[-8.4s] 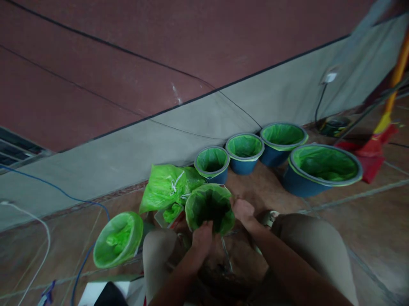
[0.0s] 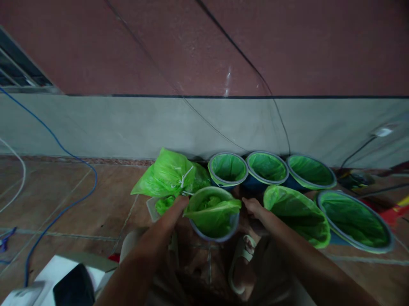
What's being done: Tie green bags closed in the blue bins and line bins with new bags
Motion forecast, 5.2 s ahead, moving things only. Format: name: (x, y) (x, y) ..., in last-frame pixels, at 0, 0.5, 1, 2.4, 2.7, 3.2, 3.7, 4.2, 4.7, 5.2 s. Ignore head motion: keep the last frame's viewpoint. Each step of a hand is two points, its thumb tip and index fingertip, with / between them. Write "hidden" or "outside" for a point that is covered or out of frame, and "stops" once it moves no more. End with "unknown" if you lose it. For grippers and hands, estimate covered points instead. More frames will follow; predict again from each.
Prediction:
green bag with white drawstrings: (212, 212) (213, 209) (214, 207) (217, 205) (219, 205) (222, 207) (221, 209) (221, 203) (220, 207) (220, 207)
right hand: (242, 197)/(241, 203) (242, 197)/(237, 194) (234, 190)/(235, 191) (231, 196)/(232, 199) (235, 197)/(237, 199) (236, 199)/(237, 194) unknown

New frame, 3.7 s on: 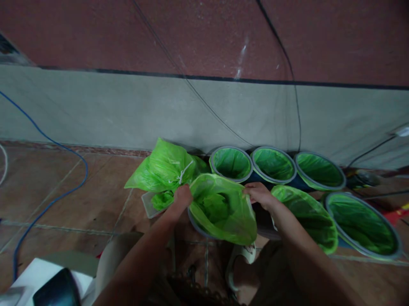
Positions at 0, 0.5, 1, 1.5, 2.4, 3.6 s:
green bag with white drawstrings: (222, 209) (224, 205) (221, 207) (221, 208) (221, 201) (211, 204)
left hand: (186, 193)/(189, 190) (185, 176)/(188, 175) unknown

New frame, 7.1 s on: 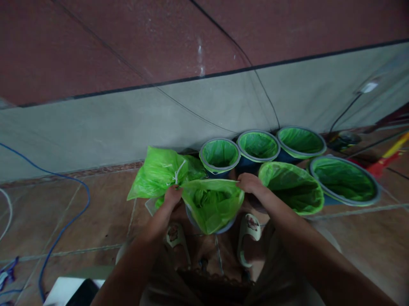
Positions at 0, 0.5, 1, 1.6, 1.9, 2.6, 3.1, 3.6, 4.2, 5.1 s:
green bag with white drawstrings: (213, 203) (214, 202) (212, 204) (209, 207) (208, 207) (208, 209) (210, 210) (210, 210) (209, 212) (212, 208)
right hand: (237, 185)/(238, 186) (238, 181)/(238, 185) (230, 166)/(228, 170) (205, 189)/(206, 182) (202, 182)/(207, 183) (207, 173)/(208, 173) (210, 175)/(210, 173) (215, 188)/(217, 190) (209, 192)/(213, 190) (223, 185)/(222, 187)

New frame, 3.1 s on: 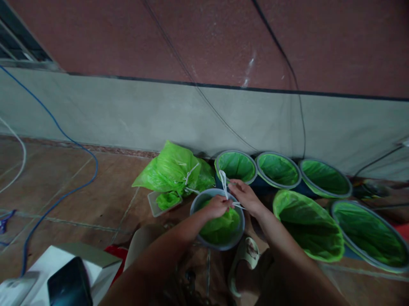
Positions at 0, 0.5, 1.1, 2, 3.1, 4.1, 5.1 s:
left hand: (231, 202)/(233, 210) (225, 204)/(228, 203) (228, 204)/(230, 202) (221, 196)/(219, 199) (230, 200)/(232, 204) (224, 199)/(224, 200) (223, 199)/(227, 191)
right hand: (228, 185)/(227, 184) (229, 201)/(230, 203) (225, 203)/(227, 202) (236, 199)/(234, 201) (231, 183)/(230, 192) (224, 203)/(224, 202) (226, 201)/(224, 204)

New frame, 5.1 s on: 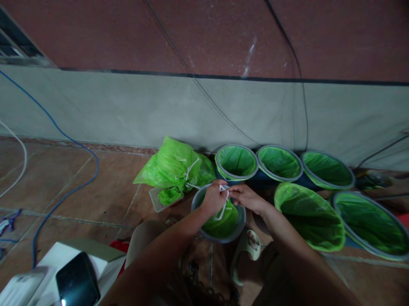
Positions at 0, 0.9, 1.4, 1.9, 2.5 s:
green bag with white drawstrings: (220, 218) (220, 218) (220, 216) (218, 219) (178, 142)
left hand: (224, 193)/(228, 186) (226, 193)/(228, 194) (219, 194)/(223, 195) (219, 191)/(220, 192) (148, 164)/(149, 163)
right hand: (227, 195)/(225, 198) (229, 196)/(225, 198) (237, 198)/(235, 199) (225, 208)/(220, 208) (189, 96)/(189, 94)

